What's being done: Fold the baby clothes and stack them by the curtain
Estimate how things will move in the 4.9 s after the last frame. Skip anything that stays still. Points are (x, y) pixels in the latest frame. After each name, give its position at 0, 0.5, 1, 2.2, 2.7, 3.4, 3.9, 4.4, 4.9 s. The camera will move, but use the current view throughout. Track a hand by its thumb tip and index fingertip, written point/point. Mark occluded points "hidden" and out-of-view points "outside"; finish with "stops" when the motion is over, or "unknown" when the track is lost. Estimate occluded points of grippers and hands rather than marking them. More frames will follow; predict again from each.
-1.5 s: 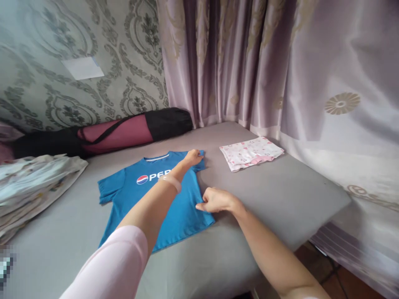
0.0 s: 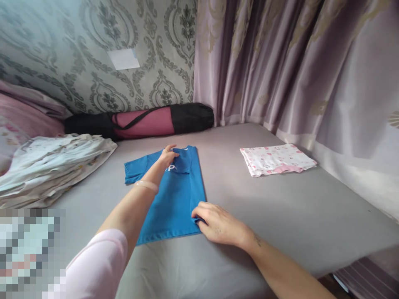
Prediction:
blue Pepsi T-shirt: (171, 193) (172, 192) (173, 193) (162, 193) (162, 193) (162, 193) (167, 193) (166, 195) (164, 197)
left hand: (180, 154)/(178, 147) (190, 149)/(192, 147) (195, 147)/(196, 148) (183, 210)/(189, 201) (183, 228)/(196, 221) (149, 193)/(154, 187) (133, 196)/(133, 198) (134, 200)/(131, 206) (134, 201)/(129, 206)
right hand: (201, 222)/(193, 222) (193, 230)/(192, 224) (199, 222)/(194, 225) (192, 199)/(189, 193) (187, 157)/(192, 151) (173, 160)/(176, 152) (173, 157)/(177, 151) (178, 155)/(182, 150) (155, 159)/(156, 158)

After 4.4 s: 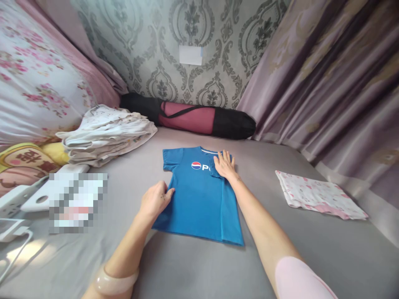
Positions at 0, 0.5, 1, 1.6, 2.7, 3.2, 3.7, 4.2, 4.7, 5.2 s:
blue Pepsi T-shirt: (198, 193) (197, 194) (200, 186) (203, 191) (212, 194) (211, 193) (213, 195) (209, 192) stops
left hand: (172, 187)/(167, 192) (172, 189)/(166, 192) (173, 191)/(169, 195) (178, 193)/(176, 196) (196, 211)/(194, 210) (197, 208)/(196, 211) (192, 210)/(192, 210) (186, 207)/(185, 210) (180, 196)/(187, 195) (192, 205)/(195, 191)
right hand: (214, 157)/(217, 153) (194, 155)/(193, 153) (161, 152)/(163, 149) (201, 140)/(200, 140) (198, 147)/(196, 147) (191, 143)/(189, 144) (196, 150)/(196, 150) (192, 146)/(189, 144) (204, 155)/(205, 155) (208, 148)/(206, 148)

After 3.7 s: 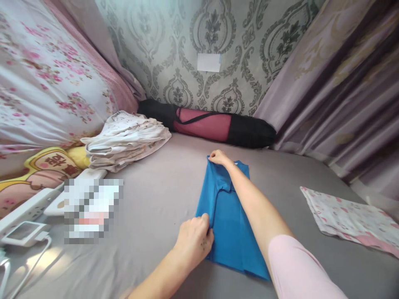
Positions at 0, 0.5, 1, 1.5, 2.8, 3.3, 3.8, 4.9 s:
blue Pepsi T-shirt: (230, 213) (225, 209) (225, 208) (226, 209) (225, 205) stops
left hand: (208, 231)/(207, 230) (202, 228)/(201, 231) (196, 213)/(203, 212) (208, 224)/(210, 208) (193, 207)/(202, 199) (211, 216)/(208, 199) (215, 214)/(207, 208) (222, 226)/(216, 205)
right hand: (210, 159)/(210, 160) (205, 155)/(202, 153) (219, 166)/(220, 165) (223, 158)/(221, 158) (200, 169)/(205, 161) (234, 198)/(236, 183) (238, 240)/(237, 231) (238, 245)/(239, 220)

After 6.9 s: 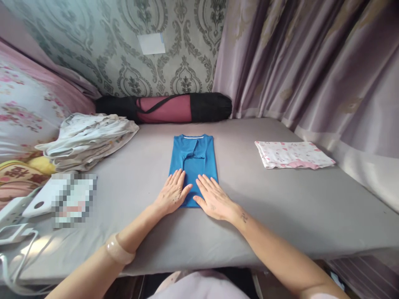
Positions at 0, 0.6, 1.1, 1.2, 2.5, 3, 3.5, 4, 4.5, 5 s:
blue Pepsi T-shirt: (193, 169) (193, 169) (193, 169) (193, 169) (192, 170) (192, 170) (192, 178) (192, 170) stops
left hand: (191, 188)/(185, 173) (182, 190)/(181, 178) (185, 187)/(181, 173) (185, 187)/(182, 174) (158, 200)/(176, 192) (170, 194)/(180, 192) (167, 201)/(175, 198) (175, 174)/(172, 174) (169, 180)/(169, 173) (172, 182)/(177, 177)
right hand: (194, 199)/(196, 181) (208, 191)/(205, 177) (197, 187)/(202, 172) (198, 190)/(202, 174) (221, 203)/(207, 193) (217, 195)/(202, 189) (223, 210)/(207, 205) (216, 176)/(214, 171) (218, 185)/(217, 178) (215, 183)/(209, 182)

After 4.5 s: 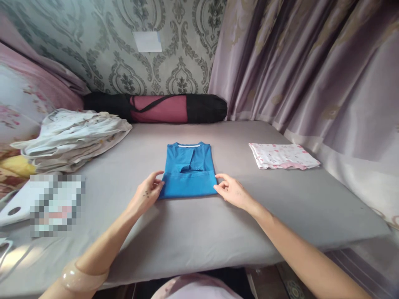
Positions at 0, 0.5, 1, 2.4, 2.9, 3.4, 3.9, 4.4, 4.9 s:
left hand: (166, 180)/(165, 173) (170, 183)/(174, 177) (185, 184)/(183, 169) (149, 188)/(154, 179) (164, 193)/(169, 183) (170, 202)/(175, 184) (169, 199)/(174, 183) (169, 200)/(175, 184) (166, 195)/(171, 189)
right hand: (216, 185)/(214, 178) (213, 183)/(207, 182) (198, 182)/(199, 167) (161, 191)/(157, 180) (166, 157)/(167, 152) (162, 156)/(166, 147) (167, 154)/(169, 146) (193, 147)/(199, 142) (196, 179)/(191, 167)

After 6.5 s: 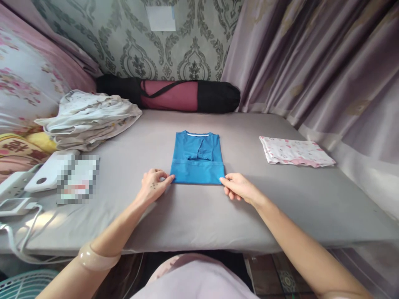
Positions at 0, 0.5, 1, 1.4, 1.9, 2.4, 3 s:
right hand: (220, 179)/(225, 187) (222, 179)/(228, 190) (223, 180)/(230, 190) (209, 181)/(202, 171) (208, 183)/(201, 169) (198, 169)/(192, 159) (189, 166)/(183, 155)

